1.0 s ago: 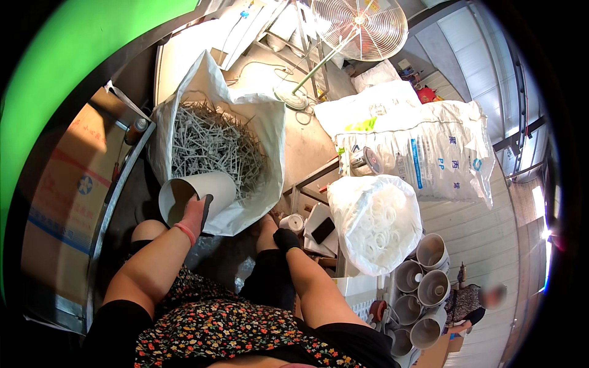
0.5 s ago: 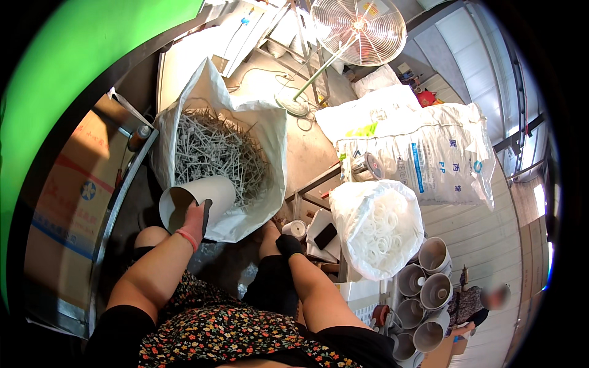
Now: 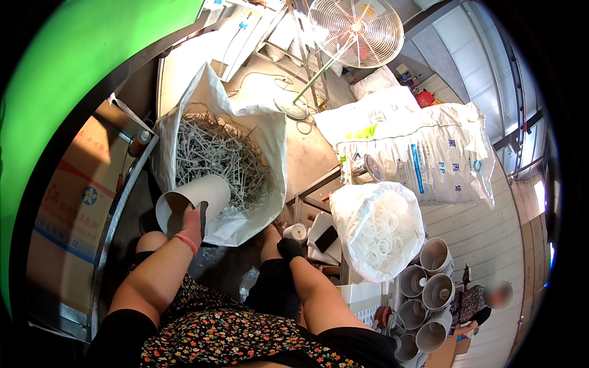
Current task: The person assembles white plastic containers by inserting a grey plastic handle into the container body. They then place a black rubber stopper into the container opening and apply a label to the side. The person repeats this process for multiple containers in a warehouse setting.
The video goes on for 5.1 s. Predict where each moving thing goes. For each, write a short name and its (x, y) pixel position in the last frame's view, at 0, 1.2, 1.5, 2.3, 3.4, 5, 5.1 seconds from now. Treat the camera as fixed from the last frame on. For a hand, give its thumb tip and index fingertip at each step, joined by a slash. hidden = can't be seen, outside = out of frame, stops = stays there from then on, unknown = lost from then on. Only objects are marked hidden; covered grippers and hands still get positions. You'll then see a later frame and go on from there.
white plastic container body: (194, 201) (204, 209) (204, 206) (207, 210) (229, 204) (268, 223) (268, 222)
left hand: (204, 201)/(204, 196) (216, 210)/(217, 205) (217, 210)/(218, 204) (217, 210)/(219, 208) (208, 193)/(210, 200) (216, 196)/(220, 195) (214, 195)/(218, 192)
right hand: (281, 243)/(282, 246) (282, 243)/(283, 246) (282, 243)/(283, 245) (281, 243)/(282, 245) (276, 233)/(276, 234) (326, 227)/(318, 226) (329, 223)/(320, 222)

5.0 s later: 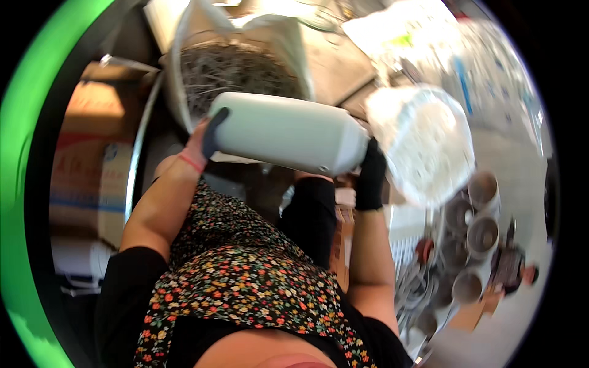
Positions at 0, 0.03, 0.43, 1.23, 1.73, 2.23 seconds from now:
white plastic container body: (287, 132) (285, 131) (257, 76) (247, 96) (249, 117) (240, 119)
left hand: (224, 113)/(231, 111) (222, 112)/(228, 109) (215, 114)/(210, 108) (223, 120)/(225, 113) (211, 120)/(213, 114) (199, 118)/(201, 109)
right hand: (360, 134)/(351, 134) (362, 129)/(352, 128) (307, 69)/(311, 60) (254, 105)/(257, 93) (286, 73)/(291, 76) (415, 110)/(449, 68)

